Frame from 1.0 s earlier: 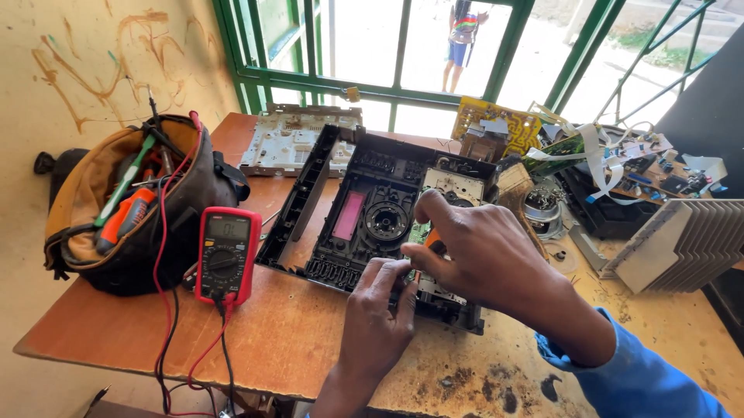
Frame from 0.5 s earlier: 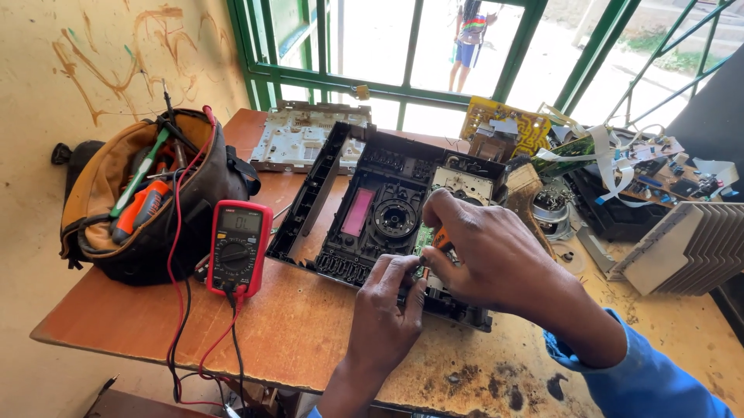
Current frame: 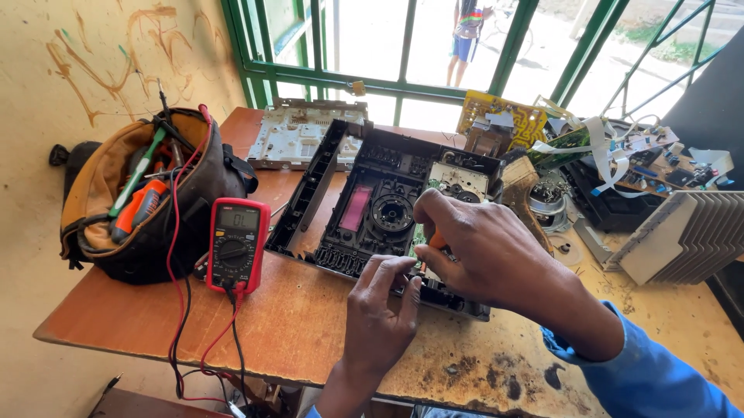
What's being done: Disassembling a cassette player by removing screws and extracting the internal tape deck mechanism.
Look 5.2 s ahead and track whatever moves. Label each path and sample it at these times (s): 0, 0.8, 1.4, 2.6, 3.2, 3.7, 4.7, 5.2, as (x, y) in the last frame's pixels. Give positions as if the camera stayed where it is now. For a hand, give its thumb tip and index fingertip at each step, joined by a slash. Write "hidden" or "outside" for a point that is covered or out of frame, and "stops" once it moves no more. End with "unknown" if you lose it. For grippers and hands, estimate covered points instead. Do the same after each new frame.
black cassette player panel with tape deck mechanism: (393, 223) (391, 219) (387, 218) (414, 228) (424, 227) (423, 218) (405, 204) (411, 204)
orange and black screwdriver: (436, 240) (430, 235) (434, 239) (515, 183) (493, 204) (484, 194) stops
left hand: (417, 278)/(419, 261) (421, 282)/(419, 268) (419, 282)/(418, 271) (423, 279)/(398, 287) (383, 227)/(349, 246) (389, 200)/(378, 212) (368, 186)/(378, 193) (377, 192)/(380, 202)
right hand: (418, 256)/(425, 227) (404, 246)/(426, 219) (406, 244)/(434, 230) (523, 199)/(540, 183) (503, 204)/(517, 204) (495, 199)/(504, 195) (493, 199)/(500, 189) (492, 204)/(496, 192)

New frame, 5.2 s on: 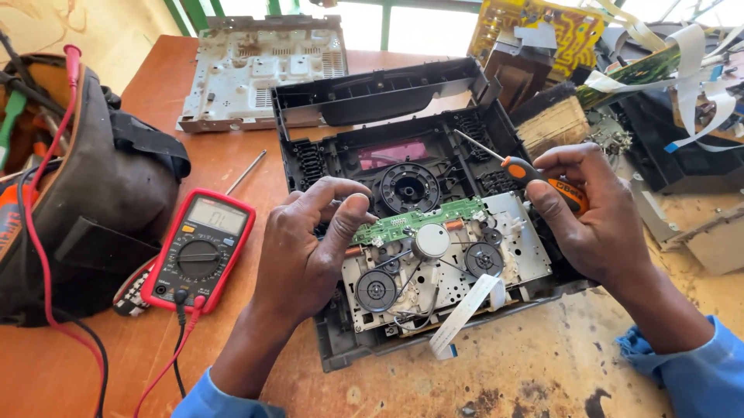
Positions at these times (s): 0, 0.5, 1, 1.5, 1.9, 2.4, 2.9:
black cassette player panel with tape deck mechanism: (418, 211) (419, 218) (417, 215) (411, 216) (410, 221) (429, 219) (427, 235)
orange and black screwdriver: (520, 170) (537, 161) (572, 157) (586, 168) (558, 218) (574, 174) (583, 168)
left hand: (364, 201)/(371, 205) (351, 200)/(357, 205) (308, 183)/(266, 156) (291, 193)/(265, 166) (298, 234)/(290, 202) (393, 288)/(342, 228) (437, 357)/(371, 317)
right hand: (535, 187)/(541, 167) (545, 179)/(560, 164) (562, 178)/(574, 160) (561, 181)/(575, 192) (540, 240)/(566, 259) (565, 191)/(563, 182) (572, 185)/(580, 187)

